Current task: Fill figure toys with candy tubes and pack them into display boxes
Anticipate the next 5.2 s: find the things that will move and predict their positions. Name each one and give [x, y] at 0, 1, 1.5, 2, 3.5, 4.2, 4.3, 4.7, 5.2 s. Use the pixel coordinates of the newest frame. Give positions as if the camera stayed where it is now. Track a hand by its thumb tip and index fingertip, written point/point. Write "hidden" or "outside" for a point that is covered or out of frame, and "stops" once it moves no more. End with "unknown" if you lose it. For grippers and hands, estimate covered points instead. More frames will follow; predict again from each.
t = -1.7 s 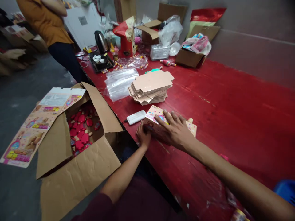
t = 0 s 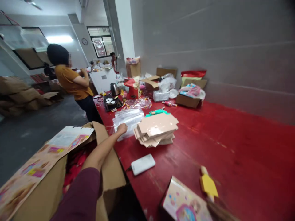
clear plastic bag: [129, 121] [129, 112] [200, 155] outside [207, 182] hidden outside [212, 187] [214, 206]
left hand: [129, 125]/[126, 125] [121, 98]/[126, 99] [156, 158]/[147, 137] [196, 181]/[194, 185] outside [221, 174]/[230, 162] [195, 175]/[199, 173] [172, 171]/[179, 174] [154, 209]/[165, 212]

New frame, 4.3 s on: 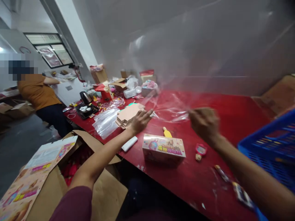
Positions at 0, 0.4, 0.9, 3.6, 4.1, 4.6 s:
assembled pink printed display box: [164, 150] [164, 150] [164, 150] [167, 157] [176, 159] [174, 157]
clear plastic bag: [173, 86] [164, 132] [164, 137] [167, 161] [182, 161] [176, 148]
left hand: [149, 123]/[150, 121] [145, 134]/[148, 133] [139, 155]/[145, 154] [147, 148]/[150, 157] [160, 154]/[156, 149] [144, 126]/[147, 128]

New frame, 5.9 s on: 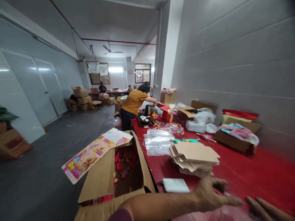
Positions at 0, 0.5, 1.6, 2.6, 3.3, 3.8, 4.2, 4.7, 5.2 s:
clear plastic bag: [221, 214] outside outside outside outside outside outside outside outside
left hand: [248, 203]/[233, 190] [242, 195]/[241, 203] [256, 214]/[255, 220] [256, 217]/outside outside outside outside [233, 191]/[234, 192] [238, 194]/[230, 188]

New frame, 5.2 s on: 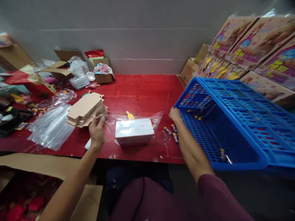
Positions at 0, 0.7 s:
thin adhesive backing strip: [150, 101] [162, 112]

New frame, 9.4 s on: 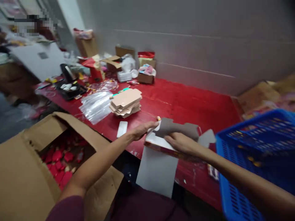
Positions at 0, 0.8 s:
left hand: [161, 124]/[164, 128] [165, 131]/[159, 127]

